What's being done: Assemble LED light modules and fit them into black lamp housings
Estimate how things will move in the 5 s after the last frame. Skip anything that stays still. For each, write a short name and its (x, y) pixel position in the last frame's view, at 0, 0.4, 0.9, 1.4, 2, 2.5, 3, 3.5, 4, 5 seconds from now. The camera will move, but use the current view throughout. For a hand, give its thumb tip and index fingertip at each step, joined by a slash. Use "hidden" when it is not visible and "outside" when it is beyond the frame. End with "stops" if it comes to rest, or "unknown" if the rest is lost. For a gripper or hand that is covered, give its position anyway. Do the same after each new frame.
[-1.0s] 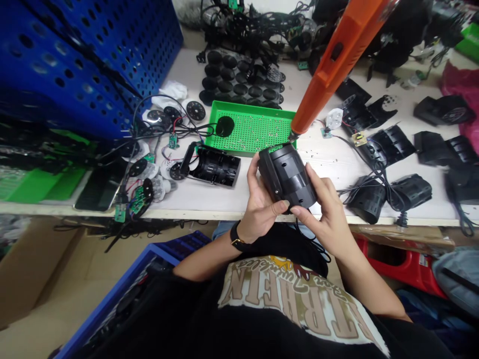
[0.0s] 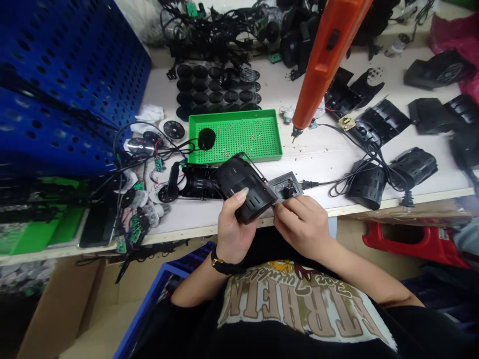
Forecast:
assembled black lamp housing: (245, 187) (276, 211) (282, 217) (292, 216) (298, 223) (296, 226) (294, 226) (290, 198) (260, 183) (376, 129)
left hand: (244, 190)/(251, 179) (285, 237)/(273, 195) (294, 242)/(276, 186) (299, 252)/(288, 175) (297, 251)/(283, 204) (297, 257)/(275, 203) (296, 253)/(277, 209) (293, 218)/(287, 181) (244, 193)/(258, 175) unknown
right hand: (277, 212)/(274, 215) (282, 213)/(276, 178) (287, 208)/(278, 186) (302, 232)/(288, 187) (304, 247)/(304, 198) (303, 248)/(300, 199) (301, 242)/(300, 206) (290, 184)/(294, 127) (270, 210)/(277, 168) (421, 157)/(311, 152)

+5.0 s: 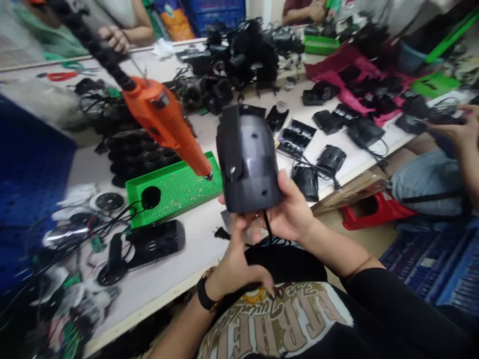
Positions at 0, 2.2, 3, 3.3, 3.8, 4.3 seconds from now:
assembled black lamp housing: (249, 160) (343, 137) stops
white LED module with wires: (244, 140) (244, 140) (242, 137) (282, 65) (241, 208) (238, 218)
right hand: (274, 170)/(228, 184) (297, 138)/(296, 132) (245, 141)/(237, 137) (268, 78)/(282, 34) (243, 220)/(239, 203) (230, 229)/(245, 214)

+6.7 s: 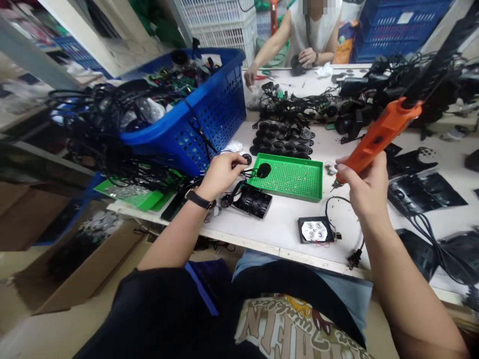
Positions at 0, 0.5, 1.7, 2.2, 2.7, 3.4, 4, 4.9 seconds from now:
orange electric screwdriver: (378, 138) (387, 169) (314, 144) (321, 138) (313, 144) (383, 119) (395, 202) (454, 223)
black round perforated disc: (263, 170) (263, 169) (258, 177) (273, 185) (263, 179) (285, 221) (303, 229) (296, 220)
left hand: (245, 166)/(247, 165) (263, 174)/(267, 164) (263, 177)/(267, 173) (278, 185)/(277, 186) (271, 174)/(273, 173) (295, 230)/(296, 210) (329, 248)/(320, 217) (308, 233)/(302, 209)
right hand: (337, 166)/(353, 153) (334, 185)/(338, 186) (281, 145)/(289, 146) (286, 142)/(292, 142) (281, 147)/(289, 147) (321, 134)/(327, 128) (323, 221)/(332, 205) (355, 223)/(367, 204)

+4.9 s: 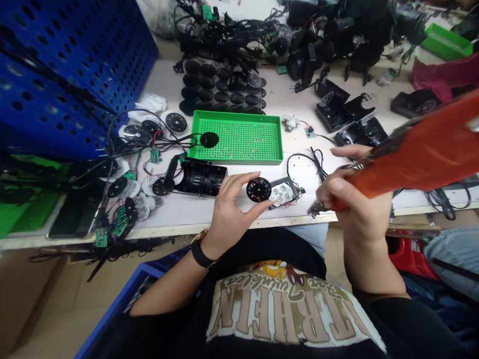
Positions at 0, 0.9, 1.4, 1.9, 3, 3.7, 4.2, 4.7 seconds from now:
orange electric screwdriver: (415, 160) (363, 180) hidden hidden (347, 40) stops
white LED module with wires: (281, 194) (282, 198) (285, 197) (283, 196) (350, 201) (301, 191) (355, 215) (397, 224)
black round perforated disc: (259, 189) (283, 192) (285, 191) (285, 191) (366, 217) (379, 213) (386, 211) (449, 227)
black housing half shell: (352, 138) (352, 138) (352, 138) (352, 138) (352, 138) (352, 138) (352, 138) (333, 155)
left hand: (274, 201)/(264, 175) (292, 205)/(288, 180) (292, 200)/(289, 183) (292, 204)/(287, 178) (368, 210)/(383, 164) (316, 172)/(317, 162) (343, 125)/(340, 121) unknown
right hand: (324, 181)/(333, 155) (314, 169)/(328, 156) unknown

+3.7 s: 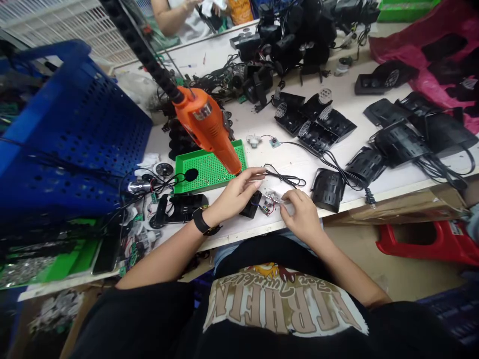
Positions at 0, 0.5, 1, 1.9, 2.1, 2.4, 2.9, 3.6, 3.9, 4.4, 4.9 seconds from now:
white LED module with wires: (269, 199) (318, 215) (349, 219) (229, 216) (226, 215) (226, 216) (222, 215) (223, 220) (220, 225) stops
black round perforated disc: (312, 210) (330, 205) (368, 210) (230, 203) (227, 204) (227, 205) (224, 204) (222, 211) stops
black housing half shell: (315, 137) (315, 137) (294, 160) (237, 221) (235, 221) (235, 222) (232, 221) (230, 220) (227, 219) (227, 217) (228, 216)
left hand: (264, 182)/(268, 172) (293, 130)/(292, 126) unknown
right hand: (283, 204)/(281, 204) (317, 215)/(319, 217) (344, 225)/(362, 219) (244, 206)/(245, 213) (241, 206)/(243, 212) (240, 205)/(241, 211) (236, 203)/(238, 209) (237, 210)/(238, 218) (231, 220)/(240, 195) (228, 226)/(229, 201) (231, 219)/(227, 201)

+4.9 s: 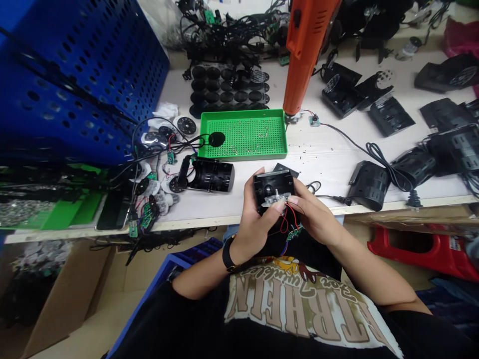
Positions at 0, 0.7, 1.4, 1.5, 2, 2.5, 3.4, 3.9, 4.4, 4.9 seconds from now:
white LED module with wires: (275, 200) (276, 195) (273, 199) (274, 198) (274, 198) (273, 195) (225, 173) (251, 186) stops
black round perforated disc: (272, 189) (274, 184) (269, 184) (270, 184) (270, 186) (270, 185) (213, 164) (244, 175) (251, 174) (245, 176)
black housing half shell: (274, 191) (275, 195) (271, 195) (272, 194) (271, 192) (272, 192) (220, 171) (245, 180) (253, 180) (249, 182)
left hand: (283, 198)/(265, 172) (268, 180)/(272, 171) (275, 184)/(267, 174) (275, 184)/(267, 174) (280, 189)/(264, 172) (280, 189)/(266, 174) (221, 159)/(201, 147) (244, 172)/(240, 160) (268, 202)/(241, 155) (272, 195)/(222, 155)
right hand: (286, 196)/(274, 175) (291, 180)/(287, 166) (291, 172)/(264, 172) (288, 174)/(265, 173) (280, 191)/(269, 178) (289, 180)/(268, 170) (257, 214)/(268, 194) (280, 194)/(266, 199) (276, 198)/(265, 203) (288, 198)/(276, 187)

